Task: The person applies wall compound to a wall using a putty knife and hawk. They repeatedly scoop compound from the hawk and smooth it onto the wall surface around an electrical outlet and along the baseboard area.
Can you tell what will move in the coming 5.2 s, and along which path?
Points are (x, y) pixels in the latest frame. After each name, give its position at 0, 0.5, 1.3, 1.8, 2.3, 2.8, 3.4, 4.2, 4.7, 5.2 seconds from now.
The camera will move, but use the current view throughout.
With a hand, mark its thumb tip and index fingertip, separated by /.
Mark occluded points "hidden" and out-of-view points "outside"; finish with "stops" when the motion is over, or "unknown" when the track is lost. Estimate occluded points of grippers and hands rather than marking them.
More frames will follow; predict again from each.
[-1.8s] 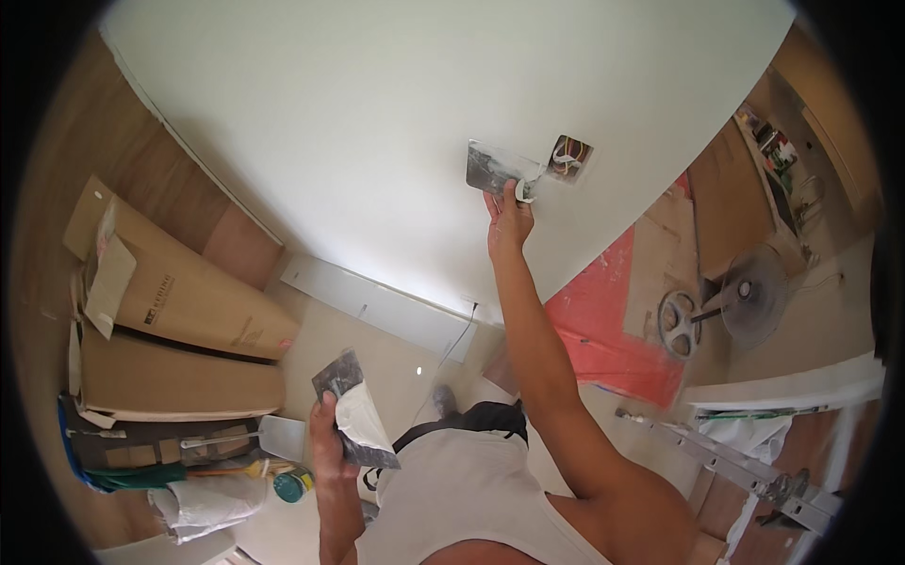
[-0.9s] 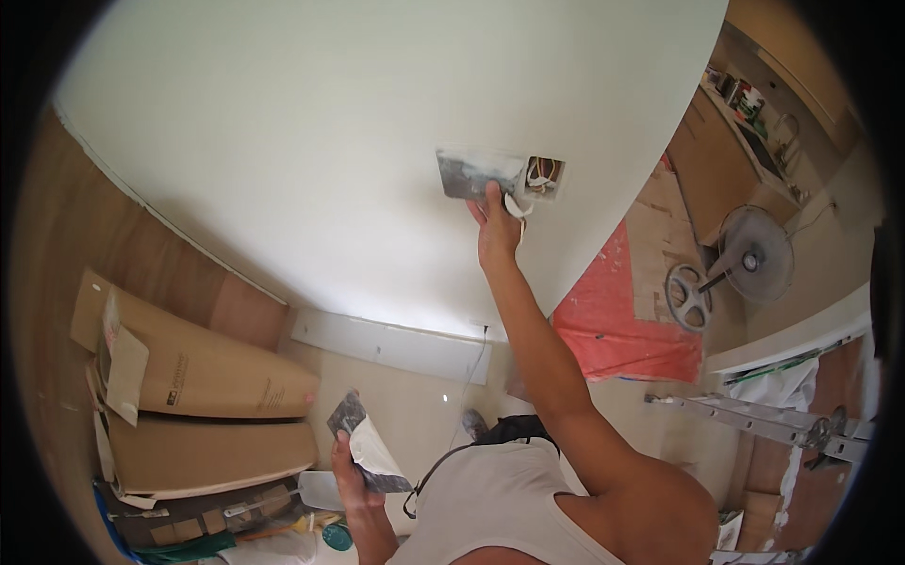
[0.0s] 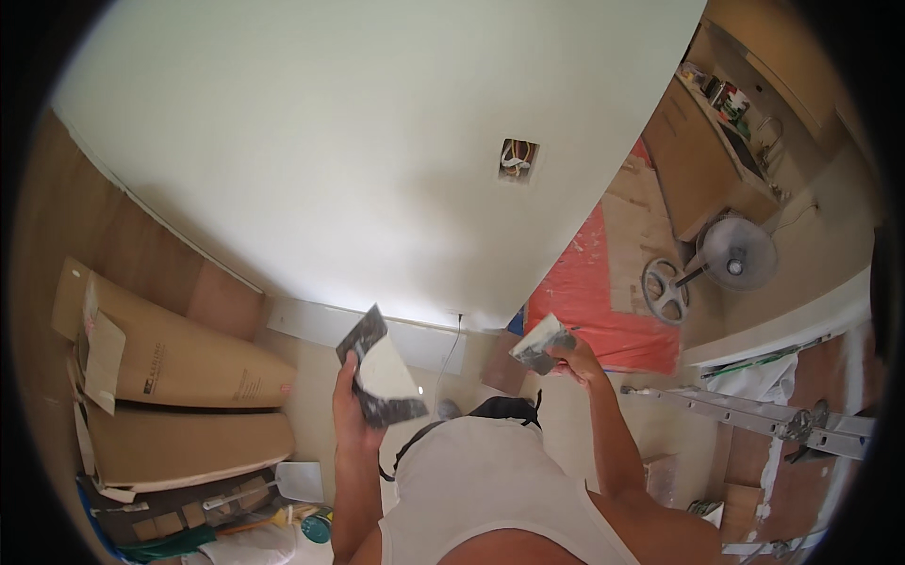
dark metal hawk plate with compound: (380, 370) (378, 357) (362, 396) (358, 398) (354, 400) (381, 344) (407, 352) (483, 421) (479, 429) (479, 434)
gray metal putty knife blade: (542, 345) (529, 258) (497, 221) (475, 204) (476, 220) (479, 303) (478, 315) (583, 176) (581, 164) (568, 159)
left hand: (346, 357)/(369, 342) (344, 341)/(366, 330) (334, 383)/(354, 370) unknown
right hand: (549, 350)/(548, 339) (531, 261)/(536, 249) (510, 223)/(514, 215) (485, 212)/(484, 208) (485, 230)/(484, 225) (490, 320)/(471, 316) (495, 333)/(475, 335) (605, 195)/(581, 192) (601, 183)/(578, 178) (593, 177)/(569, 174)

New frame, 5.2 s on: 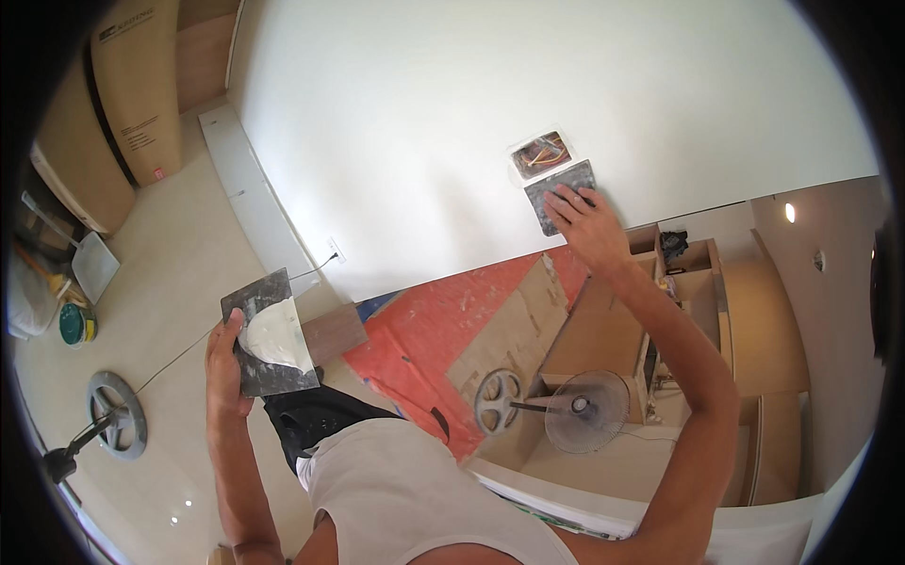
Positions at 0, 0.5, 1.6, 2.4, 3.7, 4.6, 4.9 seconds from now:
gray metal putty knife blade: (563, 196) (560, 195) (567, 203) (580, 190) (598, 194) (588, 200) (525, 209)
right hand: (567, 226)/(552, 206) (560, 224)/(548, 203) (568, 233)/(553, 210) (589, 219)/(570, 198) (593, 223)/(595, 188) (578, 225)/(577, 194) (518, 227)/(517, 202)

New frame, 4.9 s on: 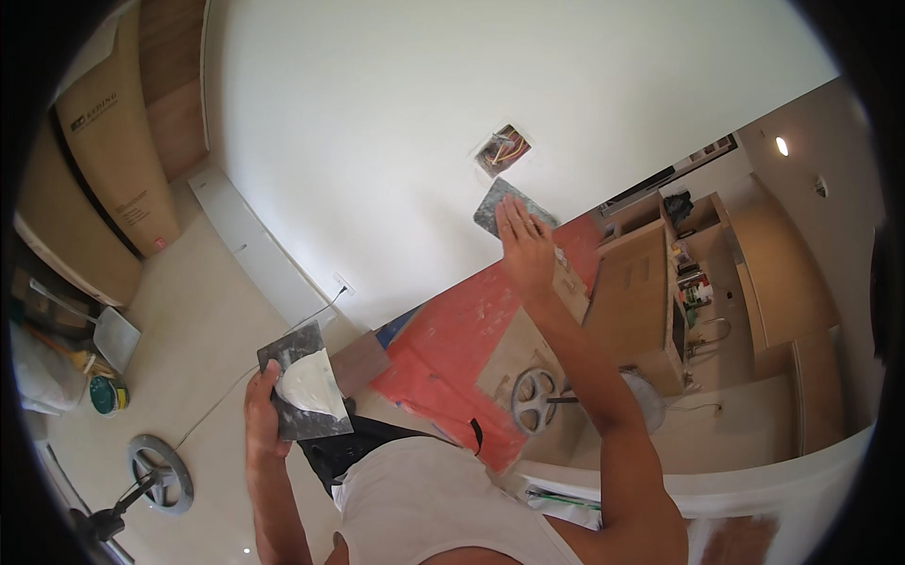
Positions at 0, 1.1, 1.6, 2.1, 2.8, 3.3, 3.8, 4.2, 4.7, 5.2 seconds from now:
dark metal hawk plate with compound: (305, 383) (294, 218) (258, 196) (252, 196) (251, 199) (266, 191) (282, 152) (263, 159) (307, 177) (273, 159)
gray metal putty knife blade: (512, 212) (518, 226) (539, 223) (474, 234) (494, 214) (364, 217) (362, 226) (328, 202) (315, 218) (336, 203)
left hand: (269, 361)/(293, 360) (269, 182)/(298, 192) (248, 163)/(268, 176) (243, 164)/(261, 175) (242, 168)/(262, 179) (258, 158)/(279, 170) (282, 98)/(305, 122) (290, 105)/(300, 135) (292, 138)/(313, 154) (297, 105)/(306, 134)
right hand: (508, 230)/(503, 207) (512, 234)/(522, 221) (526, 239)/(533, 198) (478, 238)/(485, 238) (501, 210)/(502, 222) (365, 224)/(385, 217) (344, 258)/(345, 206) (308, 254)/(294, 204) (308, 233)/(316, 176) (315, 238)/(303, 198)

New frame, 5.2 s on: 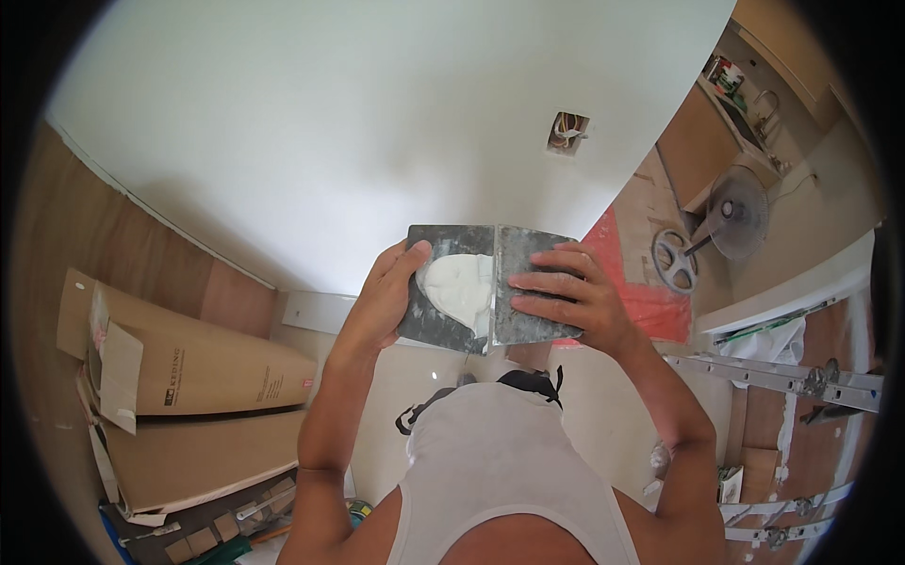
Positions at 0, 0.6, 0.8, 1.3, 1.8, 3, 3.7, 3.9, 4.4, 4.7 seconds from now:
dark metal hawk plate with compound: (448, 287) (414, 270) (393, 286) (372, 302) (359, 312) stops
gray metal putty knife blade: (537, 285) (563, 270) (568, 269) (563, 197) (552, 172) (548, 184) (566, 178) (565, 186) (549, 171) (536, 174)
left hand: (427, 239)/(448, 248) (384, 232)/(407, 236) (368, 255)/(385, 259) (348, 279)/(364, 275) (333, 291)/(349, 285) stops
right hand: (539, 315)/(519, 302) (577, 286)/(570, 252) (625, 267)/(571, 239) (533, 212)/(553, 195) (521, 183)/(540, 168) (518, 195)/(537, 180) (536, 190)/(554, 174) (534, 199)/(552, 183) (516, 182)/(537, 167) (504, 183)/(526, 168)

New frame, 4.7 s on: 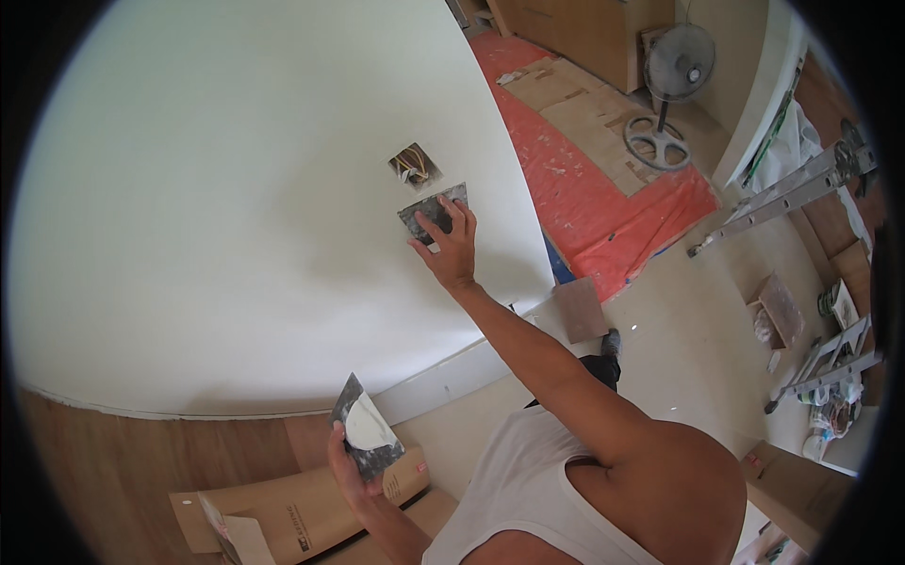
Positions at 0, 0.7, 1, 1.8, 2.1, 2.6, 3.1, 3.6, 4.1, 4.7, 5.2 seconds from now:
dark metal hawk plate with compound: (368, 429) (365, 427) (366, 427) (367, 426) (391, 409) (391, 385) (387, 403) (384, 412) (382, 411) (363, 410) (372, 408)
gray metal putty knife blade: (433, 213) (433, 214) (448, 213) (469, 214) (485, 243) (438, 331) (463, 219) (461, 215) (449, 223) (355, 395) (419, 340)
left hand: (335, 425)/(349, 410) (333, 422)/(348, 409) (334, 422)/(349, 409) (334, 421)/(349, 408) (357, 404)/(374, 389) (358, 386)/(375, 365) (356, 405)/(370, 388) (355, 414)/(367, 399) (351, 415)/(365, 399) (346, 411)/(355, 396) (330, 411)/(349, 391)
right hand: (414, 242)/(419, 218) (414, 244)/(419, 220) (432, 247)/(434, 223) (460, 243)/(454, 222) (481, 252)/(479, 230) (447, 334)/(436, 317) (471, 209)/(473, 200) (469, 205)/(470, 194) (454, 210)/(453, 199) (395, 392)/(357, 396) (447, 354)/(413, 354)

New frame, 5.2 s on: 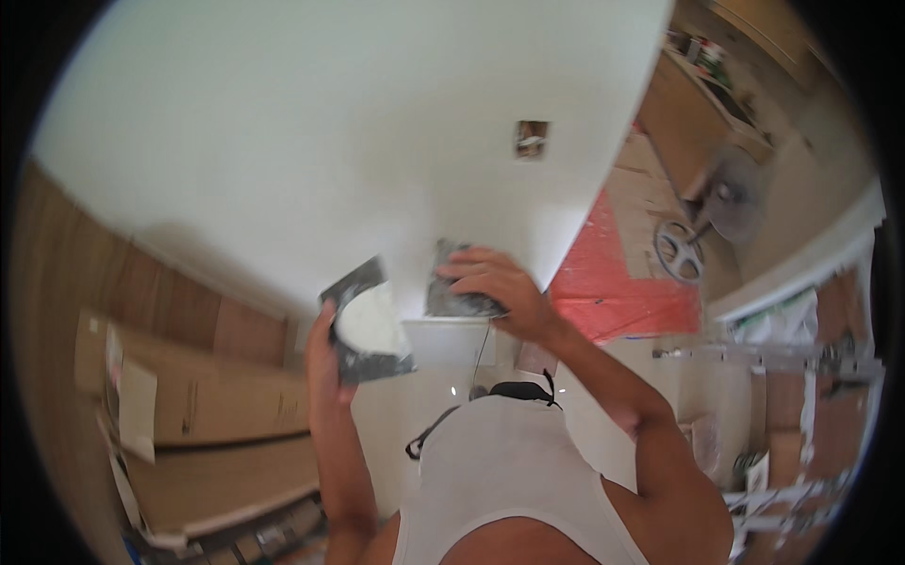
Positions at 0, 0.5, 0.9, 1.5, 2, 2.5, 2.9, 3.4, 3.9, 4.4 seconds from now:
dark metal hawk plate with compound: (368, 322) (406, 345) (379, 342) (397, 330) (383, 332) stops
gray metal putty knife blade: (462, 281) (485, 314) (541, 301) (586, 246) (584, 143) (576, 104) (575, 101) (590, 87) (564, 100) (579, 89)
left hand: (325, 304)/(352, 294) (366, 307)/(394, 309) (339, 318)/(365, 314) (363, 301)/(386, 303) (350, 302)/(375, 303) stops
right hand: (475, 308)/(454, 290) (500, 341)/(475, 340) (539, 309)/(519, 294) (600, 250)/(593, 230) (612, 140)/(593, 140) (606, 94)/(591, 105) (599, 87)/(588, 103) (615, 80)/(598, 90) (593, 79)/(582, 96) (599, 68)/(584, 80)

